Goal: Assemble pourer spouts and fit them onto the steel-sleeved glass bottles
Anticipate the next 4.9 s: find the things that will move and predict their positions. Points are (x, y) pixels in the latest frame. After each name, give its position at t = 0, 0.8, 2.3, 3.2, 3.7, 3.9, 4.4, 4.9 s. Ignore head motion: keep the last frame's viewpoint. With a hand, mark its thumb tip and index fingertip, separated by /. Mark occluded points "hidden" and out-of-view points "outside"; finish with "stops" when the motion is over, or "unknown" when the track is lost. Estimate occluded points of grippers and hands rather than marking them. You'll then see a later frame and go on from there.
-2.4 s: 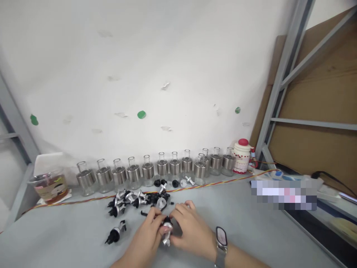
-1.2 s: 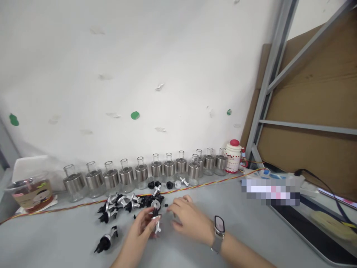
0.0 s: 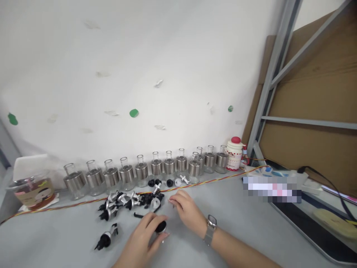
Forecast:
silver and black pourer spout: (161, 227) (151, 216) (161, 218) (119, 204) (137, 213) (139, 216) (147, 217) (149, 220)
black plastic spout lever: (138, 216) (138, 216) (138, 216) (140, 219) (162, 204) (160, 206) (158, 211) (153, 214)
left hand: (162, 234)/(168, 221) (158, 215)/(158, 204) (164, 221)/(159, 202) (133, 198)/(131, 198) (137, 199)/(142, 203) (142, 202)/(147, 201) (157, 219)/(157, 210) (157, 221)/(155, 204)
right hand: (172, 200)/(168, 203) (170, 199)/(169, 201) (173, 207)/(163, 219) (146, 217)/(144, 220) (164, 203)/(166, 210) (164, 204)/(169, 213) (162, 207)/(168, 214) (156, 219)/(159, 222)

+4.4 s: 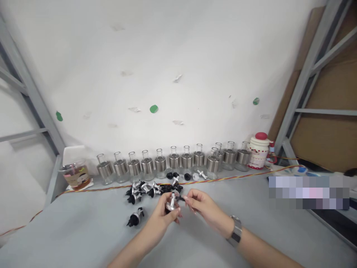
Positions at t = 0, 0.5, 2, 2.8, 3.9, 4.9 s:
silver and black pourer spout: (172, 203) (174, 205) (180, 211) (181, 212) (178, 213) (171, 202)
black plastic spout lever: (182, 199) (179, 201) hidden hidden (176, 207) (171, 195)
left hand: (182, 206)/(180, 198) (182, 208)/(178, 193) (178, 204)/(185, 198) (178, 202)/(187, 198) (174, 199)/(184, 195) (167, 191)/(174, 189)
right hand: (186, 196)/(191, 203) (181, 205)/(183, 209) (183, 202)/(178, 206) (184, 203)/(182, 210) (181, 203)/(185, 212) (187, 194)/(189, 203)

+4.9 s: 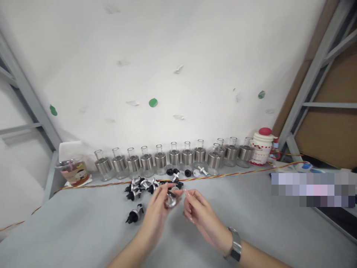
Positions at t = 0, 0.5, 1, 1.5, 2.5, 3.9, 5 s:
silver and black pourer spout: (171, 199) (155, 198) (142, 197) stops
silver spout top: (176, 191) (176, 191) (176, 191) (172, 195) (173, 204) hidden hidden
black ribbed stopper: (180, 185) (180, 185) (181, 184) (192, 192) (181, 201) (181, 202) (181, 207)
left hand: (167, 188)/(175, 186) (156, 196)/(156, 193) (174, 201)/(177, 185) (173, 197)/(175, 191) (187, 210)/(182, 198) (180, 195)/(181, 200) (179, 198)/(182, 205)
right hand: (188, 191)/(189, 200) (195, 181)/(195, 180) (188, 189)/(178, 183) (195, 195)/(189, 188) (183, 206)/(177, 197) (182, 197)/(177, 196) (182, 200)/(178, 186)

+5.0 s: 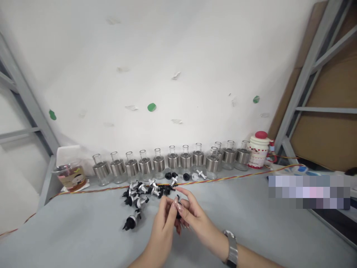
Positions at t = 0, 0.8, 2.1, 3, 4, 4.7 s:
silver spout top: hidden hidden (176, 210) (179, 220) (178, 209) (176, 206)
black ribbed stopper: (178, 211) (179, 209) (180, 210) (184, 219) (182, 207) (179, 207)
left hand: (177, 203)/(180, 210) (173, 202)/(179, 205) (186, 218)/(183, 204) (184, 228)/(184, 232) (178, 215)/(179, 212) (184, 208)/(185, 205)
right hand: (180, 204)/(176, 190) (183, 198)/(171, 197) (182, 200)/(173, 195) (184, 215)/(185, 223) (184, 194)/(186, 209) (186, 198)/(185, 203)

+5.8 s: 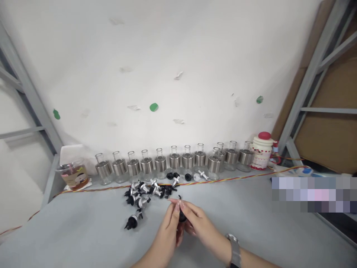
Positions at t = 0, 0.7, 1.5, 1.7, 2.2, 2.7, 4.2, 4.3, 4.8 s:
silver spout top: hidden hidden hidden hidden (180, 203) (181, 207) (180, 206) (180, 206) (181, 210)
left hand: (181, 205)/(185, 207) (177, 200)/(184, 203) (181, 203)/(184, 205) (180, 202)/(184, 203) (177, 202)/(188, 201) (184, 222)/(187, 200) (182, 210)/(189, 206) (183, 211)/(190, 206) (185, 213)/(189, 210)
right hand: (180, 203)/(171, 203) (183, 199)/(170, 201) (180, 207)/(170, 198) (178, 207)/(169, 198) (189, 200)/(177, 191) (187, 201)/(179, 193) (188, 210)/(183, 203) (188, 210)/(183, 205) (186, 213)/(183, 208)

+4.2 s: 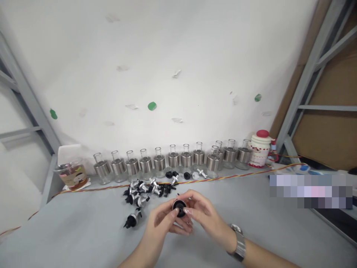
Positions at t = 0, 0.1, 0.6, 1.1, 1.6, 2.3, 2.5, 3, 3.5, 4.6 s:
left hand: (180, 208)/(187, 204) (181, 209)/(188, 204) (183, 211)/(188, 208) (184, 212)/(188, 213) (182, 208)/(188, 207) (181, 208)/(189, 206) (181, 210)/(188, 208) (183, 214)/(188, 215) (184, 219)/(186, 203) (181, 212)/(172, 189)
right hand: (186, 208)/(181, 201) (186, 208)/(181, 203) (184, 211)/(181, 206) (183, 211)/(181, 207) (184, 209)/(182, 205) (184, 211)/(182, 205) (184, 211)/(182, 205) (183, 216)/(182, 209) (187, 213)/(179, 203) (184, 204)/(182, 210)

